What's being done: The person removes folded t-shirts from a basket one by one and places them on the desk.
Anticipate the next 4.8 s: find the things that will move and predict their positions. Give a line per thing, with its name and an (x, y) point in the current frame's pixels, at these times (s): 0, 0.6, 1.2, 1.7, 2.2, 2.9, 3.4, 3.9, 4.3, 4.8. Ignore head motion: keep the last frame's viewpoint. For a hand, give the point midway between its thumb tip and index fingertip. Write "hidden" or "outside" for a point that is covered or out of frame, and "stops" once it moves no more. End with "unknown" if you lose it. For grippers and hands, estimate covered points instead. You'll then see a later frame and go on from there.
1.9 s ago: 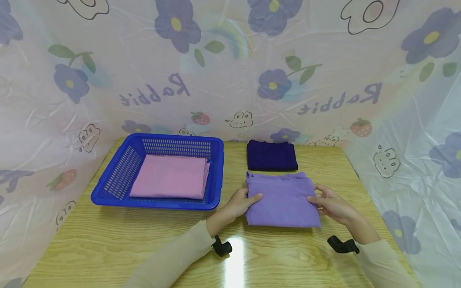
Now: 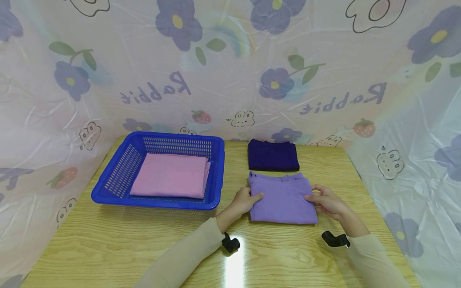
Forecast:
left hand: (263, 196) (260, 198) (259, 201) (257, 202) (263, 198) (269, 179) (256, 162) (234, 151) (219, 145) (198, 138)
right hand: (309, 197) (308, 198) (310, 199) (310, 196) (309, 189) (293, 174) (271, 160) (252, 148) (240, 143) (220, 138)

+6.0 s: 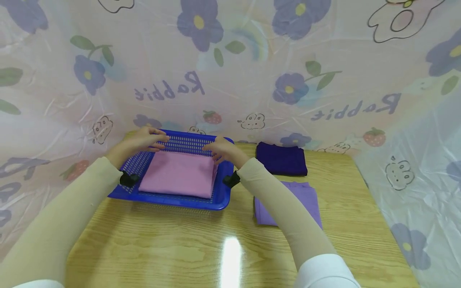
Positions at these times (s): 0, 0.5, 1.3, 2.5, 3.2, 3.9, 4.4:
left hand: (168, 136) (162, 143) (153, 151) (156, 159) (156, 162) stops
right hand: (209, 145) (209, 153) (208, 157) (211, 161) (211, 165) (210, 167) (203, 169)

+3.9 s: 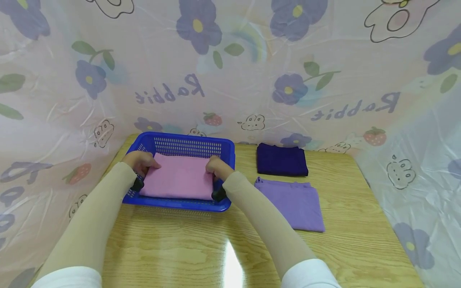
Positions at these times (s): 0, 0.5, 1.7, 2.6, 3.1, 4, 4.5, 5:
folded pink t-shirt: (179, 176) (178, 176) (176, 178) (179, 167) (183, 159) (219, 155) (258, 171) (299, 182)
left hand: (156, 164) (156, 166) (154, 165) (157, 158) (160, 147) (187, 142) (223, 155) (260, 166)
right hand: (210, 169) (204, 171) (201, 176) (205, 163) (211, 152) (250, 144) (291, 162) (332, 176)

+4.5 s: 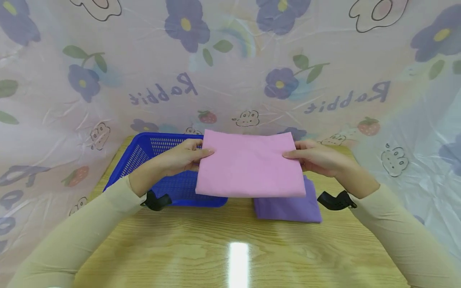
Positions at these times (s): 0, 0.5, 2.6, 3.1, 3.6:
folded pink t-shirt: (250, 165) (290, 175) (348, 158) (349, 163) (346, 168)
left hand: (216, 151) (253, 160) (319, 151) (322, 157) (324, 163)
right hand: (282, 155) (323, 167) unknown

